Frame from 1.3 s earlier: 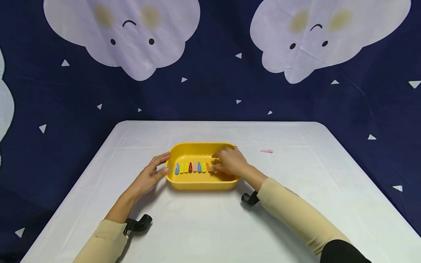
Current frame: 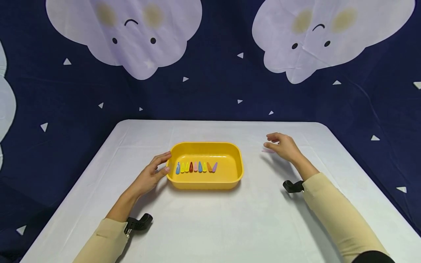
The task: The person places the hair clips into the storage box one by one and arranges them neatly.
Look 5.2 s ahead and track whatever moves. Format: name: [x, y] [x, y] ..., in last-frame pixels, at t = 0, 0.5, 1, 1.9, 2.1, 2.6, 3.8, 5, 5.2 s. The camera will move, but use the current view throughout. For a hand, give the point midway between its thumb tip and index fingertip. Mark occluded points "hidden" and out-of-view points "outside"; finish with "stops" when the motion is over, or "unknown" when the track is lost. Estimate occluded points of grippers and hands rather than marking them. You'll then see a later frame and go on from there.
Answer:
pink hair clip: [268, 151] [267, 151] [268, 152] [268, 152] [267, 151] [267, 151] [267, 144] [226, 153] [224, 155]
right hand: [266, 140] [269, 148] [269, 153] [269, 149] [268, 149] [268, 150] [267, 144] [227, 153] [224, 155]

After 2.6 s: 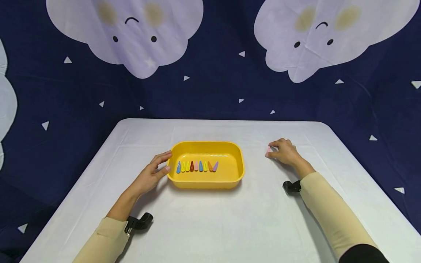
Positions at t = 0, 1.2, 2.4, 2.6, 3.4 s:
pink hair clip: [268, 150] [269, 144] [228, 153] [225, 155] [222, 161]
right hand: [269, 149] [269, 143] [228, 153] [225, 155] [222, 161]

